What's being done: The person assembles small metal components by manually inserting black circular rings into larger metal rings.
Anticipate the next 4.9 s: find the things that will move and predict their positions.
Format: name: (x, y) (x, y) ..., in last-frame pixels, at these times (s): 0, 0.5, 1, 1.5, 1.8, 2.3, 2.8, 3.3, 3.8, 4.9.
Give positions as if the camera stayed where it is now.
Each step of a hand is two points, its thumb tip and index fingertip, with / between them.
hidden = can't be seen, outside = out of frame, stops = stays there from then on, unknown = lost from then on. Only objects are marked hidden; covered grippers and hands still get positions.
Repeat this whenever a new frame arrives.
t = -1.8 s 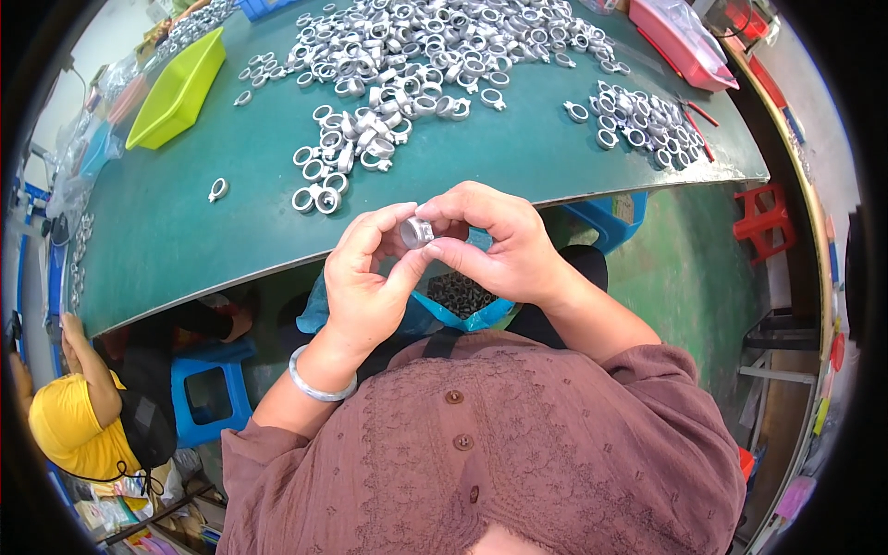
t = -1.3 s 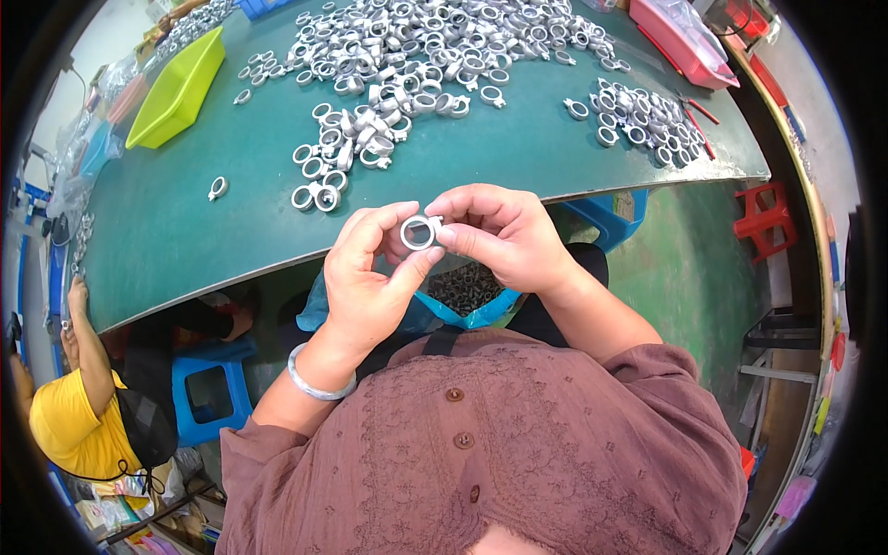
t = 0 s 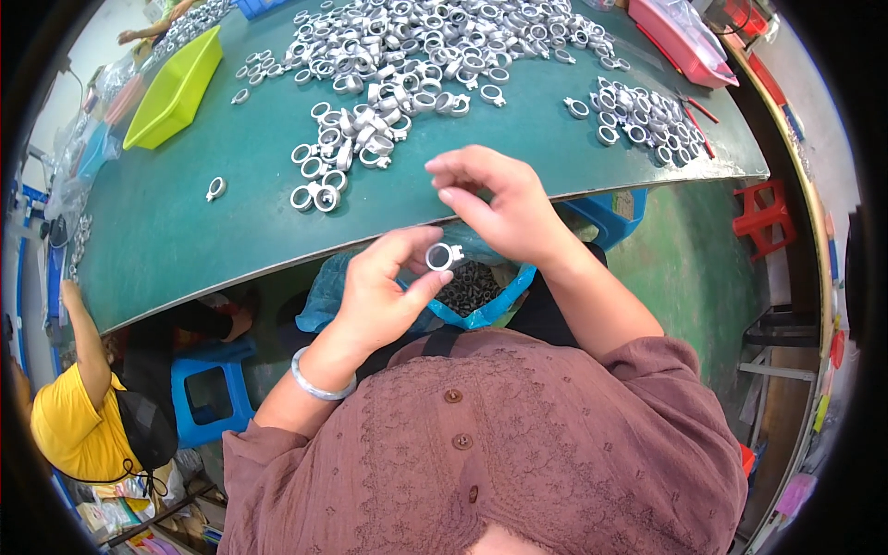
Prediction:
silver metal ring clamp: (380, 146) (379, 155) (396, 217) (408, 229) (406, 236) (381, 246) (356, 267) (385, 280) (405, 291) (407, 281)
silver metal ring clamp: (369, 157) (369, 157) (369, 157) (369, 157) (369, 157) (369, 157) (377, 192) (405, 225) (416, 228) (416, 217)
left hand: (441, 278)/(438, 233) (404, 246)/(393, 207) (409, 237)/(393, 195) (420, 248)/(399, 205) (421, 254)/(391, 194) (378, 240)/(394, 214) (344, 214)/(370, 199) (388, 228)/(402, 211) (413, 241)/(419, 226) (399, 226)/(423, 217)
right hand: (450, 191)/(435, 168) (390, 167)/(389, 155) (422, 221)/(407, 217) (433, 224)/(417, 217) (440, 239)/(422, 219) (409, 183)/(398, 162) (403, 210)/(392, 196) (433, 219)/(418, 197) (437, 208)/(415, 191) unknown

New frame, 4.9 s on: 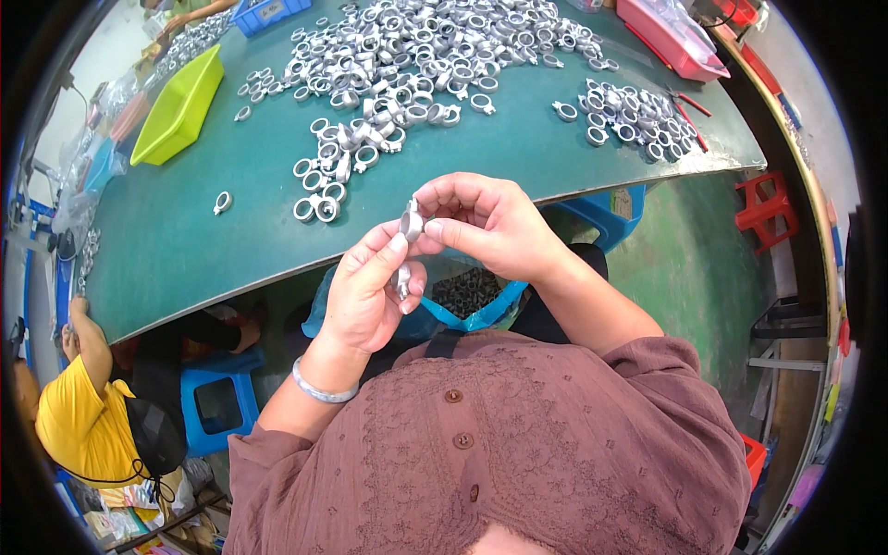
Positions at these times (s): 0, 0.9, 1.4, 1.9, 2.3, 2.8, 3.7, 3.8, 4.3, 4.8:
silver metal ring clamp: (402, 282) (401, 272) (401, 270) (406, 275) (376, 258) (377, 267) (378, 283) (380, 281) (387, 274) (390, 281)
silver metal ring clamp: (411, 223) (410, 217) (412, 224) (418, 230) (411, 228) (394, 247) (368, 278) (370, 275) (376, 274) (381, 273)
silver metal ring clamp: (365, 155) (365, 155) (365, 155) (365, 155) (365, 155) (365, 155) (369, 184) (368, 202) (390, 229) (402, 232)
left hand: (396, 233)/(419, 223) (390, 226)/(410, 212) (386, 225)/(411, 215) (402, 238)/(412, 221) (411, 245)/(389, 206) (407, 249)/(378, 202) (364, 241)/(386, 226) (362, 233)/(379, 214) (373, 231)/(392, 225) (367, 228)/(400, 232)

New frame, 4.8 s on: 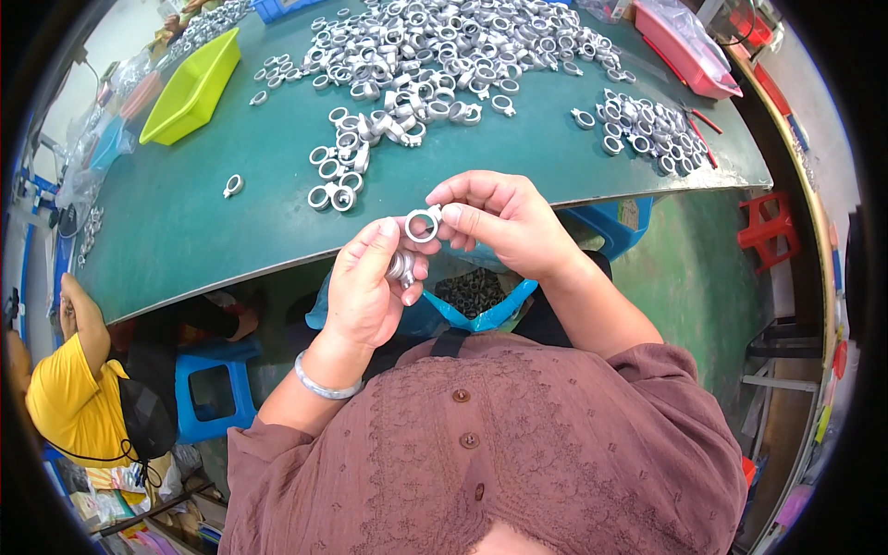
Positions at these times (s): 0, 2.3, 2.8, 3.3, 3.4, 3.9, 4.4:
silver metal ring clamp: (404, 275) (389, 257) (396, 264) (406, 283) (412, 285) stops
silver metal ring clamp: (397, 265) (397, 244) (404, 253) (399, 279) (399, 275) (402, 255) (400, 258)
silver metal ring clamp: (422, 225) (419, 224) (427, 231) (435, 234) (432, 246) (427, 231) (432, 232)
left hand: (385, 219)/(417, 226) (429, 242)/(418, 202) (429, 248)/(426, 207) (407, 234)/(426, 227) (417, 240)/(440, 245) (420, 252)/(424, 202) (422, 254)/(426, 205)
right hand: (445, 212)/(429, 204) (444, 237)/(434, 226) (439, 246)/(434, 217) (449, 255)/(439, 206) (449, 264)/(436, 212) (454, 245)/(445, 223) (459, 237)/(455, 222)

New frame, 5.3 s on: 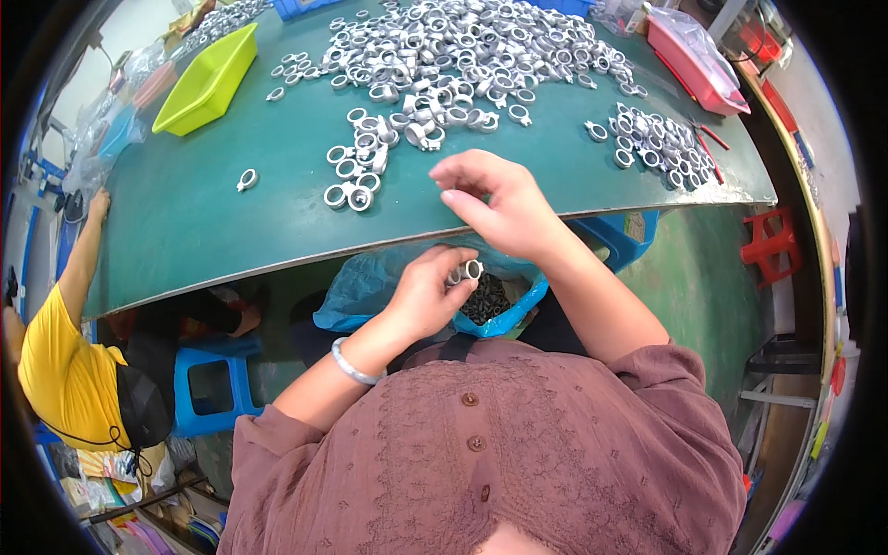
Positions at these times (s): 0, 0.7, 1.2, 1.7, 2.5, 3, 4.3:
silver metal ring clamp: (379, 160) (403, 202) (429, 226) (436, 230) (437, 237) (441, 252) (366, 297)
silver metal ring clamp: (359, 198) (359, 198) (359, 198) (359, 198) (359, 198) (359, 198) (379, 238)
left hand: (471, 285)/(474, 257) (399, 229)/(404, 201) (403, 232)/(420, 214) (417, 239)/(425, 217) (441, 259)/(414, 205) (431, 258)/(429, 224) (358, 247)/(378, 244)
right hand: (451, 194)/(440, 178) (425, 204)/(416, 196) (451, 220)/(445, 218) (460, 228)/(451, 221) (465, 241)/(455, 227) (460, 253)/(449, 244) (397, 227)/(393, 228)

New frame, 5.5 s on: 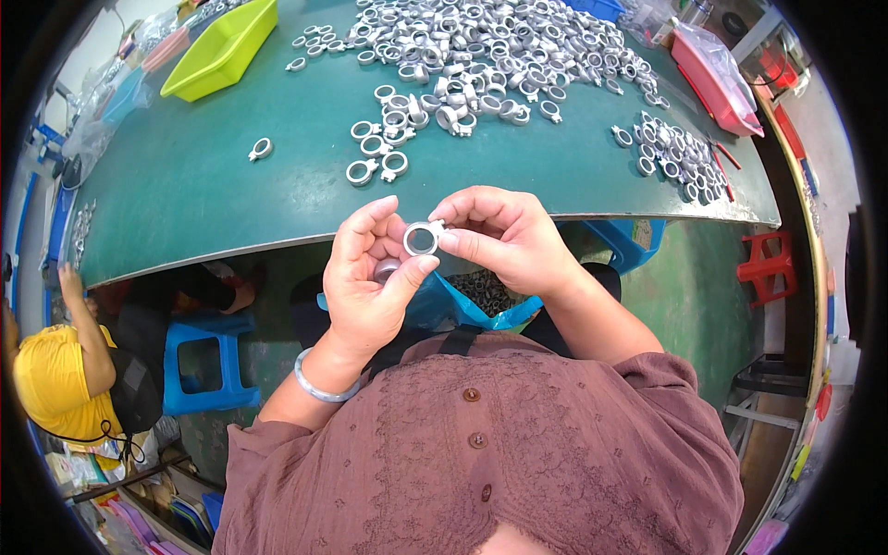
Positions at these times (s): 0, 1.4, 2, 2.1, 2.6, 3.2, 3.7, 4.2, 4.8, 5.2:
silver metal ring clamp: (386, 271) hidden hidden hidden hidden (411, 288) (414, 285) (422, 290) (423, 289) (427, 295)
silver metal ring clamp: (420, 239) (384, 254) (404, 229) (420, 223) (452, 230) (423, 260) (424, 257) (437, 263) stops
silver metal ring clamp: (394, 162) (415, 171) (437, 175) (437, 175) (437, 175) (436, 175) (433, 218) (444, 234) stops
left hand: (432, 263)/(391, 200) (403, 277)/(382, 222) (410, 251)/(407, 198) (425, 247)/(418, 193) (460, 262)/(452, 204) (413, 238)/(433, 239) (412, 222)/(438, 230) (425, 226)/(443, 239) (424, 220)/(444, 237) (426, 221)/(450, 246)
right hand: (445, 235)/(435, 224) (417, 186)/(420, 158) (449, 223)/(440, 193) (457, 235)/(443, 209) (480, 231)/(472, 213) (446, 195)/(439, 161) (447, 227)/(430, 207) (458, 240)/(451, 222) (461, 246)/(455, 223) (463, 236)/(457, 221)

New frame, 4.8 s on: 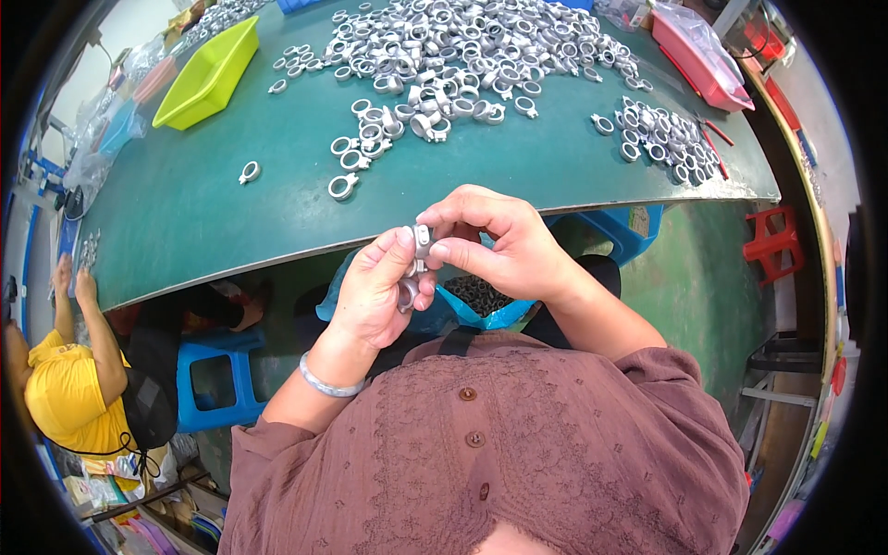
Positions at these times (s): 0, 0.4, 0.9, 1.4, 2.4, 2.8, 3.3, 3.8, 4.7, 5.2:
silver metal ring clamp: (416, 266) (417, 272) (414, 266) (398, 259) (394, 264) (394, 263) (395, 261) hidden hidden hidden
silver metal ring clamp: (422, 239) (427, 239) (421, 235) (425, 233) (429, 237) (431, 239) (433, 238) (436, 237) (464, 261) hidden
left hand: (402, 228)/(424, 243) (405, 229)/(430, 251) (400, 226)/(423, 243) (416, 241)/(422, 241) (425, 254)/(422, 246) unknown
right hand: (437, 250)/(430, 228) (439, 240)/(432, 227) (443, 235)/(433, 224) (445, 226)/(432, 216) (449, 227)/(437, 217) (452, 219)/(435, 218) (454, 224)/(442, 224) (458, 232)/(444, 224) (463, 229)/(453, 213) (359, 202)/(351, 184)

